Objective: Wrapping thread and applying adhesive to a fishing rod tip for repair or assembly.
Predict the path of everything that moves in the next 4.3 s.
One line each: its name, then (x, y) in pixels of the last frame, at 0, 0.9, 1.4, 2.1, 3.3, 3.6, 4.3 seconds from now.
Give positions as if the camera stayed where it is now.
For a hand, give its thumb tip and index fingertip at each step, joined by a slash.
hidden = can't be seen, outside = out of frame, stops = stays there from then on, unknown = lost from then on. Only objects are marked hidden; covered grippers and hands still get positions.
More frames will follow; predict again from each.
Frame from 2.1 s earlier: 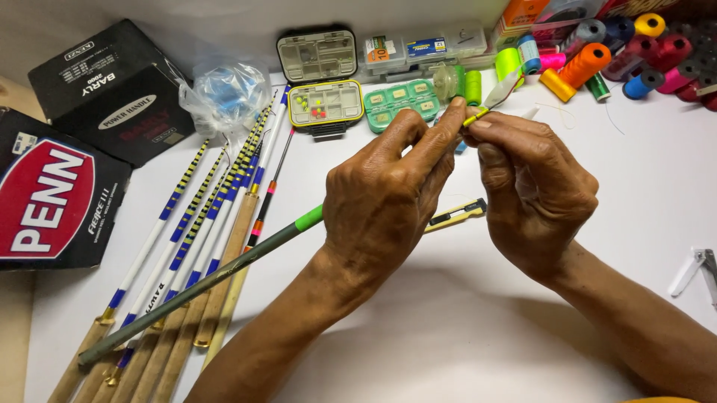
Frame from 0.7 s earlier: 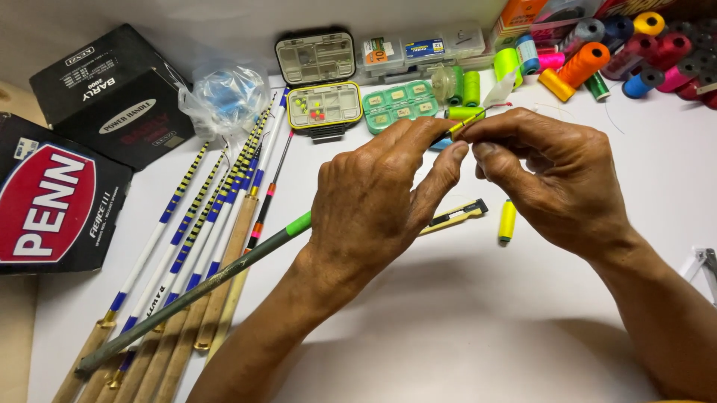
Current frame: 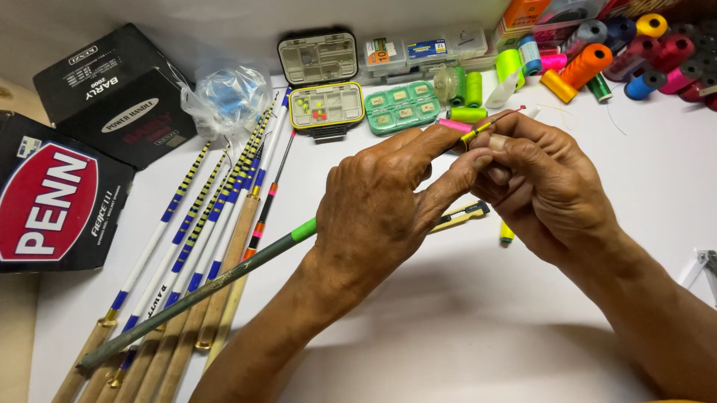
grey-green fishing rod with yellow-wrapped tip: (304, 231) (303, 233) (299, 228) (292, 217) (287, 213) (292, 211) (296, 209)
yellow and black utility knife: (449, 219) (449, 219) (449, 219) (449, 219) (528, 111) (485, 135) (471, 140)
left hand: (477, 162)/(468, 136) (482, 160)/(466, 137) (477, 165)/(458, 128) (423, 143)/(419, 117) (433, 118)/(417, 119) (441, 120)/(421, 122) (438, 122)/(426, 121)
right hand: (492, 142)/(493, 143) (489, 150)/(491, 148) (498, 137)/(490, 142) (446, 156)/(453, 148) (533, 120)/(518, 111) (478, 149)/(482, 129) (470, 151)/(474, 137)

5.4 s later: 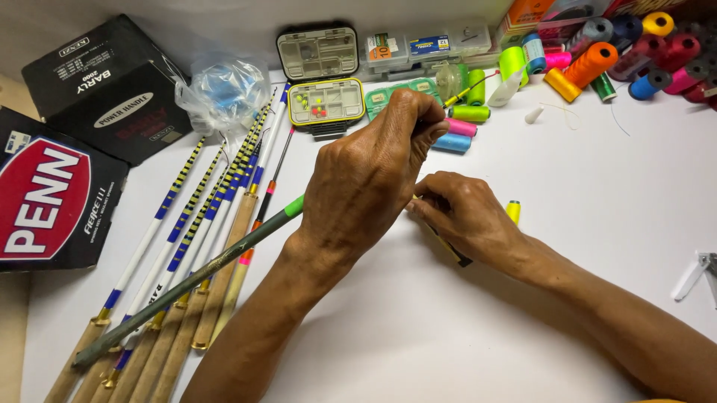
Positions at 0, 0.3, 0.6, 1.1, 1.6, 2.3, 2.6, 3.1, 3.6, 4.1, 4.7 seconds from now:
grey-green fishing rod with yellow-wrapped tip: (294, 208) (301, 210) (315, 216) (310, 217) (308, 218) (305, 223) (306, 224) (304, 220) (312, 231) (318, 240) (316, 227)
small white glue bottle: (505, 90) (505, 90) (505, 90) (505, 90) (505, 90) (505, 90) (505, 90) (505, 90) (531, 70) (505, 124) (480, 149)
left hand: (439, 122)/(427, 120) (446, 131)/(431, 135) (444, 139)/(433, 154) (441, 144)/(433, 143) (441, 143)/(437, 145) (457, 152)/(428, 145) (464, 157)/(424, 165) (444, 142)/(418, 158) (452, 162)/(422, 180) (454, 206)/(430, 212) (439, 205)/(422, 209)
right hand: (415, 205)/(414, 205) (469, 138)/(450, 137) (459, 143)/(461, 159) (473, 140)/(472, 146) (472, 148)/(473, 149) (467, 153)/(469, 155) (465, 153)/(466, 156) (528, 82)/(543, 57) (531, 63)/(544, 63) (510, 132)/(510, 106) (477, 142)/(477, 151)

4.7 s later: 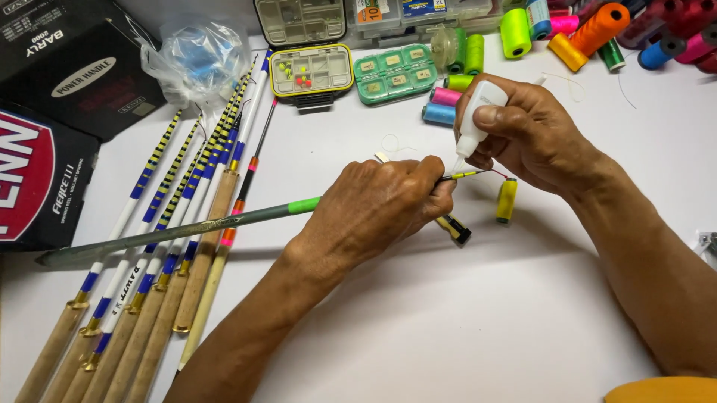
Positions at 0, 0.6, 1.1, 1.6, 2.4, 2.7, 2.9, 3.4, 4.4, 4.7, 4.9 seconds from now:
grey-green fishing rod with yellow-wrapped tip: (303, 206) (302, 206) (303, 206) (303, 207) (303, 207) (303, 207) (304, 207) (302, 207) (287, 195) stops
small white glue bottle: (478, 116) (477, 118) (477, 119) (477, 119) (477, 120) (478, 120) (478, 120) (479, 116) (509, 55) stops
left hand: (433, 182)/(415, 186) (432, 183)/(413, 187) (433, 185)/(414, 189) (435, 185)/(413, 188) (436, 186)/(415, 188) (435, 187)/(414, 189) (435, 187)/(414, 190) (432, 185)/(413, 188) (427, 162)/(408, 166) (424, 159)/(405, 165) (423, 156)/(406, 163)
right hand: (475, 113)/(474, 123) (470, 118)/(470, 129) (470, 118)/(468, 131) (471, 119)/(469, 132) (470, 120)/(466, 133) (468, 120)/(464, 134) (469, 119)/(467, 134) (473, 113)/(475, 123) (508, 54)/(528, 39) (519, 49)/(536, 29) (553, 68)/(557, 53)

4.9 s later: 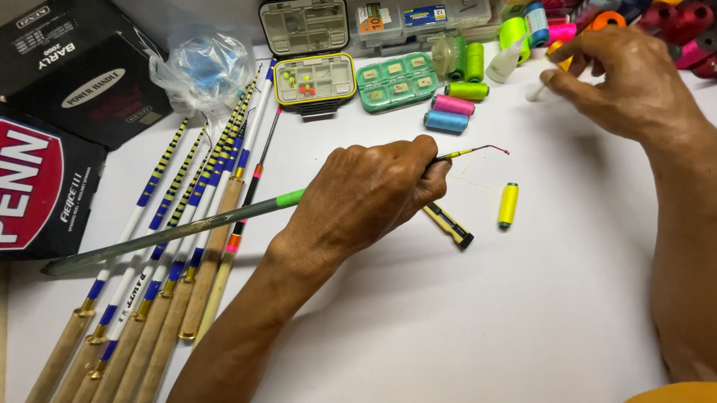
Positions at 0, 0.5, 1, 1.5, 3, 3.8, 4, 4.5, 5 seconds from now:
grey-green fishing rod with yellow-wrapped tip: (289, 198) (291, 198) (290, 199) (292, 200) (281, 195) (277, 193) (277, 191) (268, 182) (269, 175)
yellow and black utility knife: (435, 212) (435, 212) (435, 212) (435, 212) (435, 212) (435, 212) (435, 212) (416, 192) (451, 163)
white pointed glue cap: (536, 92) (562, 6) (528, 26) (523, 34) stops
left hand: (425, 163)/(408, 169) (428, 162)/(407, 169) (427, 164)/(409, 169) (426, 163)/(410, 170) (440, 167)/(411, 158) (421, 151)/(413, 139) (422, 148)/(417, 136) (415, 119)/(412, 128) (440, 130)/(423, 122)
right hand: (550, 75)/(554, 60) (562, 7)/(567, 16) (523, 34)/(528, 34) (517, 42)/(522, 38) (446, 179)/(435, 143) (449, 171)/(451, 166) (449, 172)/(449, 167) (412, 193)/(412, 162) (443, 150)/(452, 149)

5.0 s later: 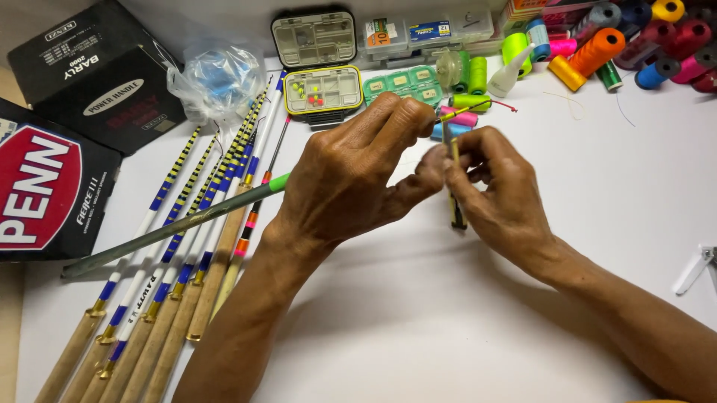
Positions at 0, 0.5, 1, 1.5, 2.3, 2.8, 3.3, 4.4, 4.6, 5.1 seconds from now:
grey-green fishing rod with yellow-wrapped tip: (279, 182) (286, 180) (284, 178) (285, 177) (290, 180) (281, 177) (292, 182) (294, 182) stops
yellow and black utility knife: (454, 174) (497, 152) (501, 160) (502, 164) (503, 170) (421, 201) (437, 206) stops
left hand: (442, 142)/(427, 134) (441, 120)/(428, 123) (415, 117)/(436, 125) (415, 119)/(435, 124) (419, 120)/(438, 126) (394, 129)/(430, 115) (414, 131)/(443, 120) (432, 131)/(431, 101) (402, 156)/(404, 139) (416, 145)/(419, 130)
right hand: (447, 161)/(455, 159) (488, 147)/(502, 148) (488, 143)/(484, 131) (487, 145)/(483, 129) (486, 150)/(481, 129) (413, 204)/(421, 206) (468, 140)/(474, 122) (482, 116)/(477, 136) (490, 105)/(489, 128) (495, 102)/(484, 107)

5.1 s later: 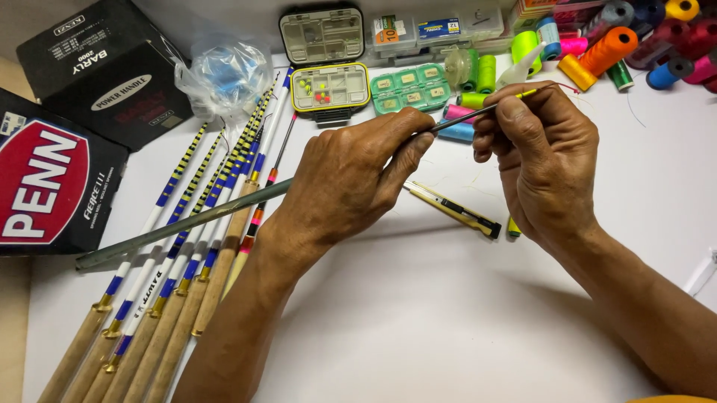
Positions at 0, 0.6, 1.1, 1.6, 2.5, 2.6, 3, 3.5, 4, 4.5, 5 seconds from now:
grey-green fishing rod with yellow-wrapped tip: (307, 178) (305, 166) (299, 161) (310, 175) (294, 159) (295, 161) (302, 163) (296, 162) (297, 167) (308, 184) (311, 184)
small neon yellow thread spool: (513, 226) (513, 226) (523, 219) (449, 157) (461, 165) (457, 173) (459, 180) (463, 194) stops
left hand: (426, 145)/(429, 130) (414, 119)/(417, 110) (405, 123)/(426, 89) (455, 184)/(439, 159) (416, 150)/(393, 153) (421, 150)/(396, 148) (433, 151)/(407, 142) (419, 146)/(394, 145) (407, 127)/(417, 103) (439, 147)/(463, 120) (449, 143)/(425, 147)
right hand: (507, 102)/(495, 107) (539, 70)/(535, 74) (506, 209)/(507, 194) (468, 159)/(480, 136) (471, 147)/(478, 156) (466, 158)/(469, 158) (444, 182)/(439, 170) (505, 93)/(513, 95) (491, 114)/(501, 118) (502, 107)/(496, 113) (486, 124)/(469, 113)

